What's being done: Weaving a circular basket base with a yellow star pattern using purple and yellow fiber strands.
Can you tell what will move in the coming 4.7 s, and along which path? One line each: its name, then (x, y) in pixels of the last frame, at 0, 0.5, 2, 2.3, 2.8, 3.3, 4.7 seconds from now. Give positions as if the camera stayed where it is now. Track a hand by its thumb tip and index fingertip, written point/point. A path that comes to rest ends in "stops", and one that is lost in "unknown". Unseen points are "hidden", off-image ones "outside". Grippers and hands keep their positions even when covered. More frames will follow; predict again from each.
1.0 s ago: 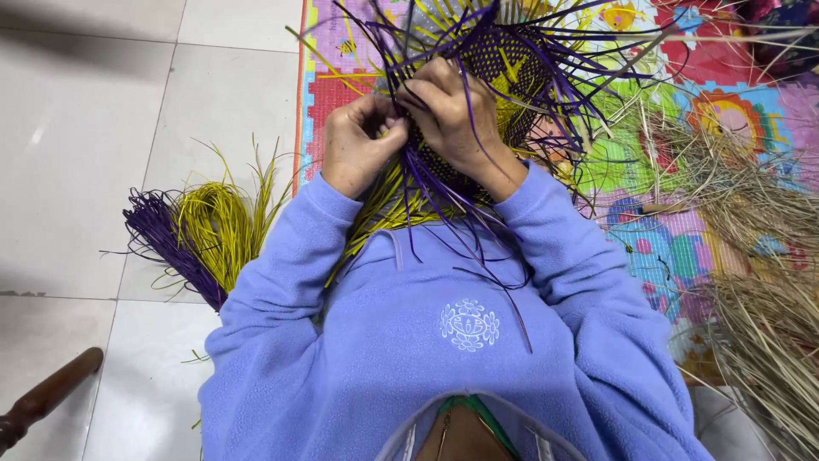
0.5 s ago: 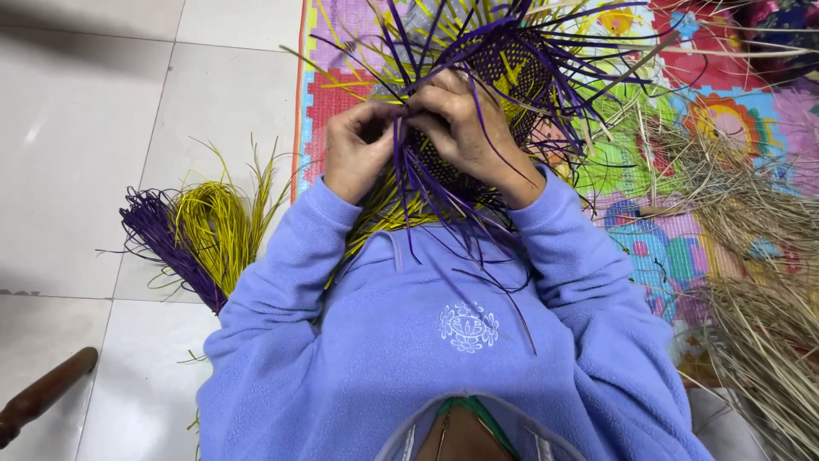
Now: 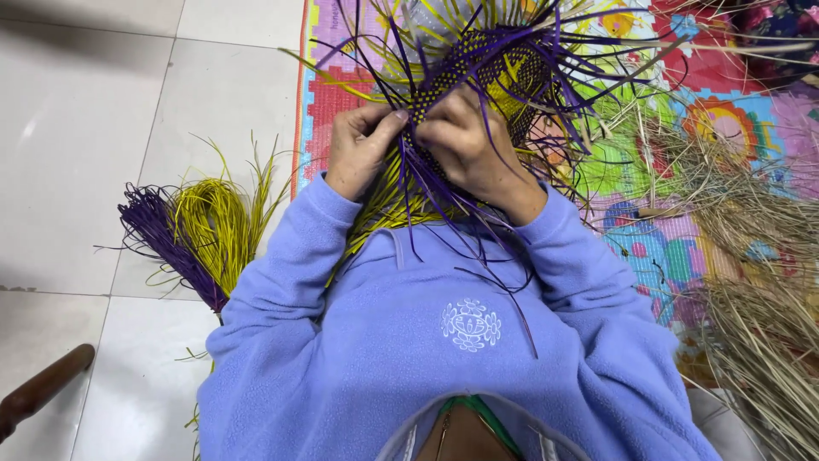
left hand: (403, 119)/(405, 127) (407, 123)/(399, 110) (417, 125)/(405, 119) (387, 126)/(388, 125) (387, 134)/(391, 128) (387, 135)/(388, 133) (391, 127)/(394, 127)
right hand: (424, 128)/(421, 127) (430, 120)/(417, 99) (388, 184)/(378, 178) (437, 133)/(432, 115) (419, 139)/(415, 111) (406, 121)/(402, 113) (409, 119)/(403, 111)

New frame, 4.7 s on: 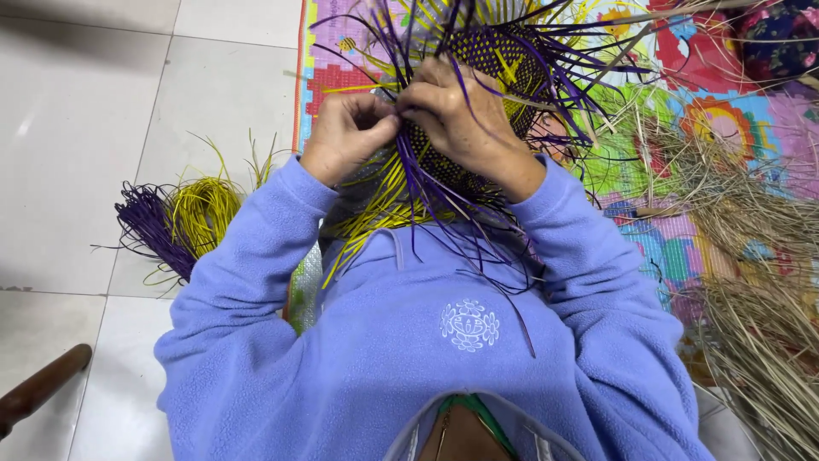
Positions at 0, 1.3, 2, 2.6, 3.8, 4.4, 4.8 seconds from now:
left hand: (393, 124)/(396, 124) (404, 115)/(400, 114) (406, 122)/(405, 111) (408, 116)/(403, 136) (407, 111)/(408, 105) (389, 121)/(388, 121) (396, 122)/(399, 124)
right hand: (412, 117)/(406, 109) (422, 105)/(420, 97) (421, 120)/(419, 107) (428, 119)/(425, 110) (395, 160)/(387, 151) (438, 132)/(434, 110) (421, 119)/(412, 113)

